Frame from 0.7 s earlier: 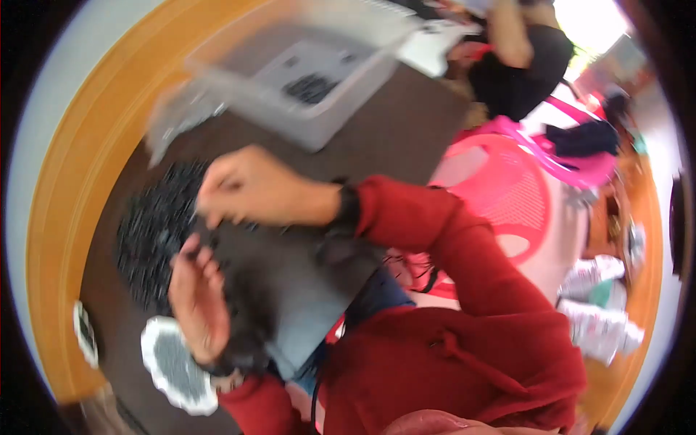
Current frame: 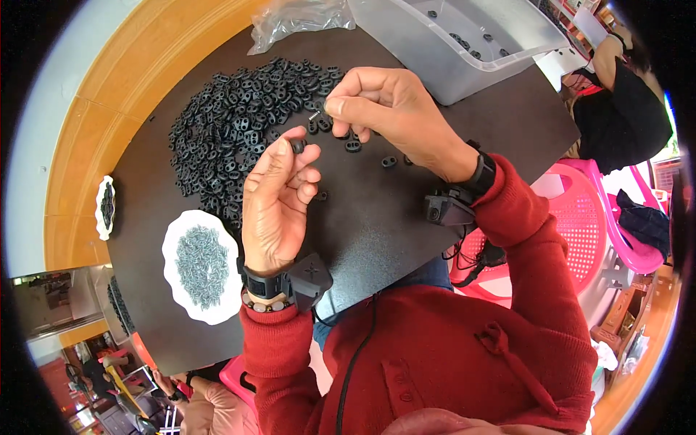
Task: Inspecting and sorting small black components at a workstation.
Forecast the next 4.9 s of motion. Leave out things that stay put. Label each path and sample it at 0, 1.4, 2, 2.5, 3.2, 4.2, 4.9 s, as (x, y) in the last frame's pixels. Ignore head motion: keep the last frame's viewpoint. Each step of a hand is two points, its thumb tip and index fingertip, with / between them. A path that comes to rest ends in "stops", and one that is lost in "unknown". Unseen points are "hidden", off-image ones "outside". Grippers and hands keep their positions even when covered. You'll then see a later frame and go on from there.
black oval cord-lock housing: (297, 146) (298, 143) (311, 155) (316, 150) (322, 160) (325, 146) (307, 140)
small black plunger with metal spring: (319, 112) (317, 124) (322, 135) (322, 137) (322, 147) (328, 132) (326, 130)
left hand: (270, 159)/(295, 144) (275, 160)/(292, 145) (281, 158)/(308, 171) (295, 160)/(315, 162) (307, 165)/(323, 169) (318, 166)/(319, 154) (294, 160)/(306, 148)
right hand: (328, 118)/(327, 125) (326, 129)/(328, 135) (328, 135)/(334, 147) (323, 143)/(324, 156) (325, 149)/(329, 167) (334, 131)/(329, 147) (333, 129)/(335, 136)

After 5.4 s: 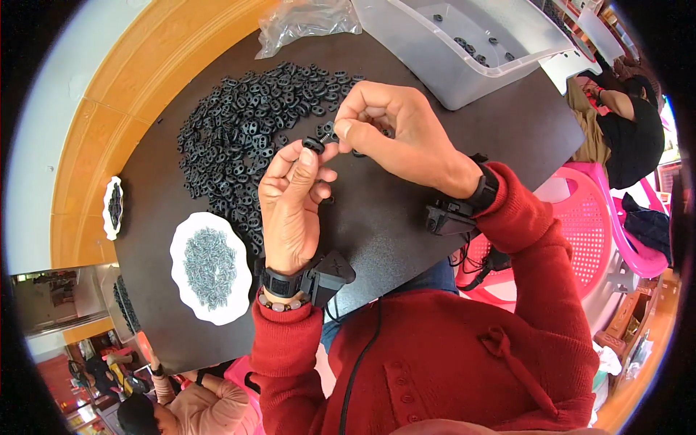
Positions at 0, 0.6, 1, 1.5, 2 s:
small black plunger with metal spring: (331, 136) (331, 137) (328, 141) (331, 150) (326, 151)
right hand: (341, 139)/(344, 143) (338, 143)/(343, 145) (332, 159)/(338, 157) (335, 163)/(340, 163) (331, 172)/(305, 154)

